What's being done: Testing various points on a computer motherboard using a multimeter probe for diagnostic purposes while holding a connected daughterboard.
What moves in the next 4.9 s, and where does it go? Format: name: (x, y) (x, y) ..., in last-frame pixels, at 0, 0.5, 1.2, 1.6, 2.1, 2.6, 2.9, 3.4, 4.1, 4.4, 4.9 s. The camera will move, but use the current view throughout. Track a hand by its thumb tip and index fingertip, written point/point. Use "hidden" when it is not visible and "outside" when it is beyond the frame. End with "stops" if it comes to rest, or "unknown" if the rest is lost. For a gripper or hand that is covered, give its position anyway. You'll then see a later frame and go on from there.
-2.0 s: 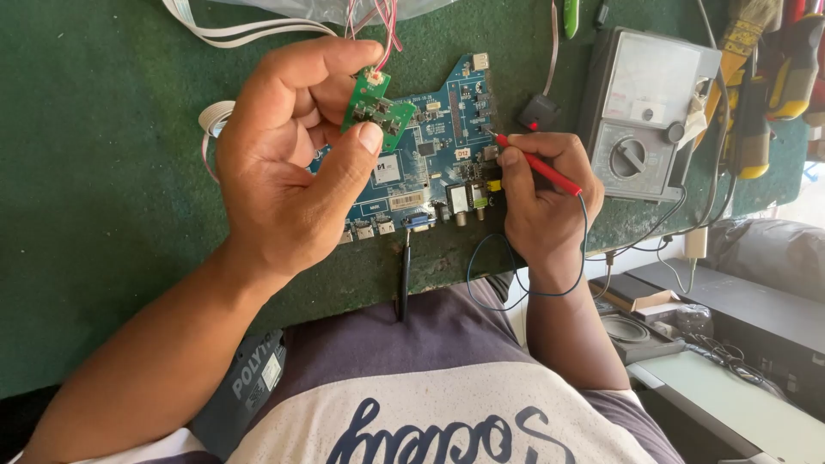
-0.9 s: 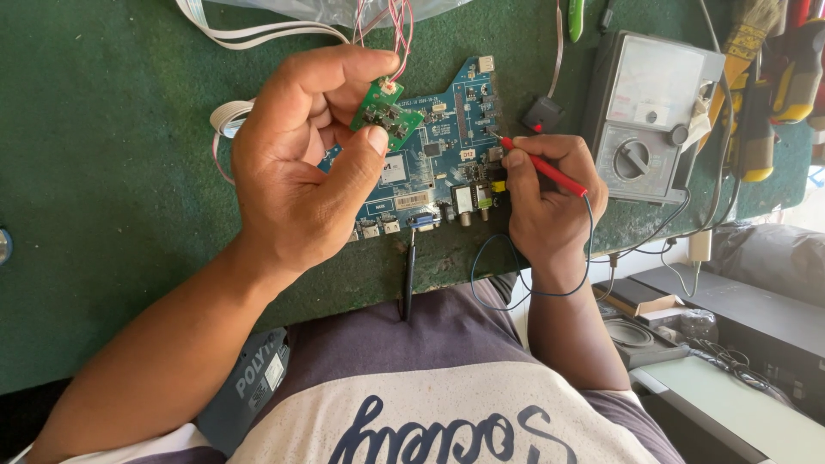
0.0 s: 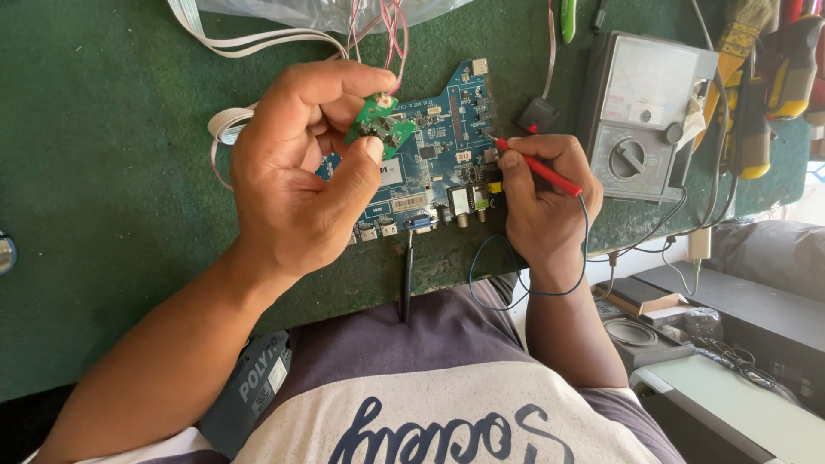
small green circuit board: (380, 125) (382, 127) (390, 123) (365, 131) (383, 128) stops
left hand: (371, 137)/(381, 89) (376, 141)/(381, 90) (382, 142)/(381, 77) (363, 142)/(351, 86) (372, 144)/(373, 85) (373, 139)/(373, 84) (376, 140)/(378, 85) (373, 139)/(372, 79) (375, 140)/(381, 87) (375, 145)/(384, 90) (378, 143)/(382, 83)

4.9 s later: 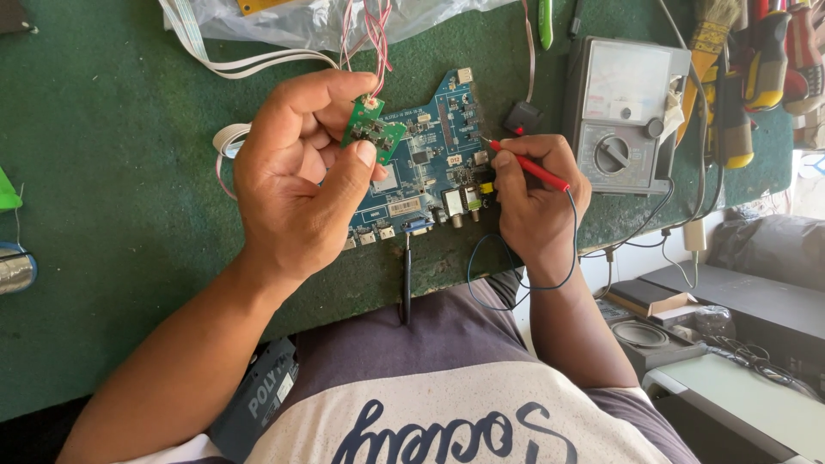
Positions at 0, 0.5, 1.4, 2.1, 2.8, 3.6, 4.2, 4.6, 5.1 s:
left hand: (366, 144)/(366, 88) (364, 143)/(370, 93) (367, 142)/(368, 92) (360, 147)/(348, 95) (366, 147)/(366, 91) stops

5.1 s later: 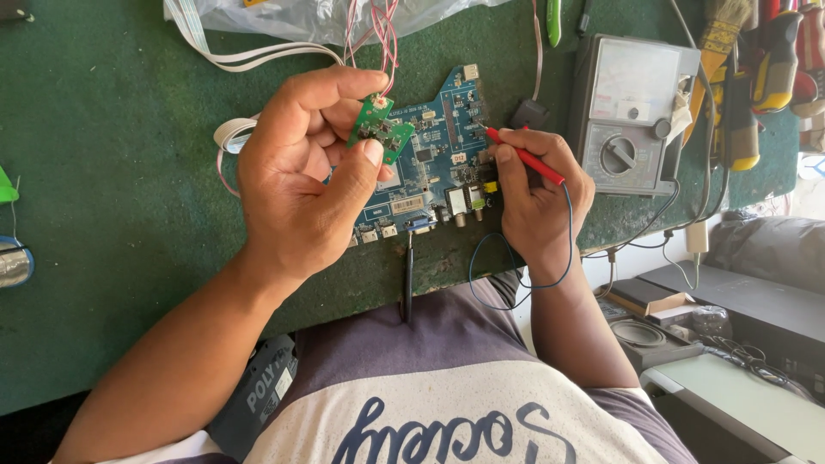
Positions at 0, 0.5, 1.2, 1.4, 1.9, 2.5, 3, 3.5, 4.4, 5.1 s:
small green circuit board: (380, 129) (380, 128) (376, 128) (380, 131) (376, 134) (381, 130) (375, 131) (363, 125) (325, 98) (324, 90)
red multimeter probe: (525, 156) (528, 155) (527, 155) (528, 156) (531, 155) (529, 155) (529, 155) (528, 156) (460, 223) (408, 217)
left hand: (374, 142)/(376, 85) (373, 143)/(374, 87) (371, 141)/(373, 88) (375, 144)/(376, 88) (372, 145)/(375, 96) (374, 144)/(381, 93) (370, 143)/(375, 89) (352, 141)/(367, 88) (321, 114)/(311, 102) (315, 106)/(316, 39)
right hand: (508, 144)/(505, 138) (512, 144)/(509, 135) (512, 144)/(507, 136) (511, 145)/(508, 138) (516, 143)/(512, 136) (515, 144)/(510, 136) (513, 145)/(509, 137) (513, 145)/(509, 139) (428, 258)/(432, 200) (378, 277)/(383, 192)

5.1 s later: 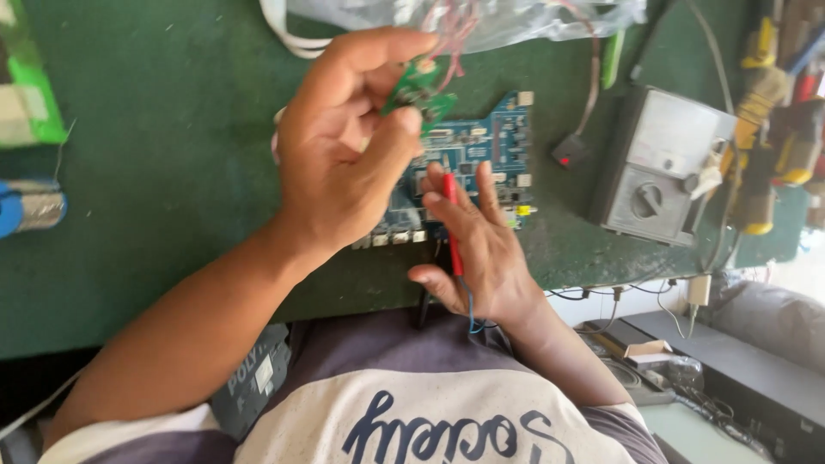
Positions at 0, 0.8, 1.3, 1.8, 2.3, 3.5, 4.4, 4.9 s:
small green circuit board: (420, 94) (359, 98) (377, 96) (401, 93) (433, 89) (418, 98) (406, 84) (393, 59)
red multimeter probe: (454, 226) (497, 239) (484, 230) (474, 222) (465, 212) (459, 221) (544, 169) (533, 162)
left hand: (412, 108)/(423, 47) (356, 120)/(360, 58) unknown
right hand: (415, 279)/(433, 197) (488, 287)/(470, 209) unknown

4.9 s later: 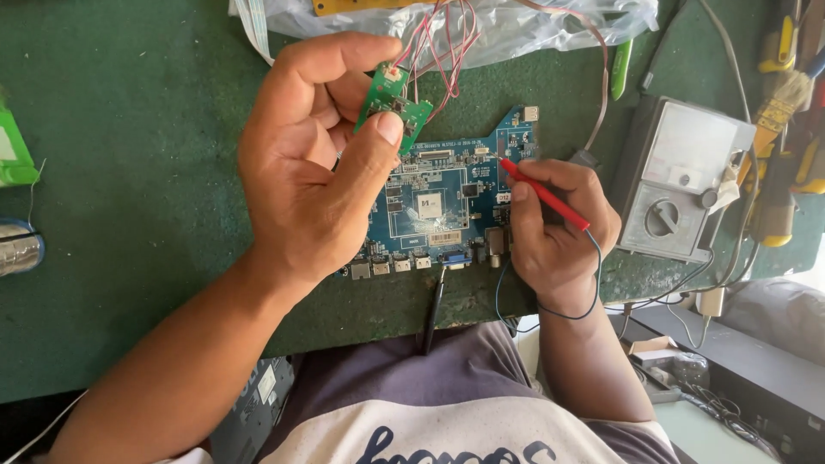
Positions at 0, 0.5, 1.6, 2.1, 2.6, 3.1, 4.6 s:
small green circuit board: (393, 107) (399, 115) (411, 121) (393, 118) (354, 109) (399, 131) (420, 130)
left hand: (388, 118)/(388, 57) (400, 124)/(397, 65) (408, 132)/(393, 73) (395, 131)/(372, 63) (358, 130)/(334, 45) (397, 146)/(381, 82) (412, 145)/(411, 79)
right hand: (527, 179)/(528, 173) (512, 176)/(507, 174) (514, 182)/(511, 176) (518, 188)/(514, 178) (528, 185)/(525, 180) (525, 189)/(522, 180) (520, 183)/(513, 180)

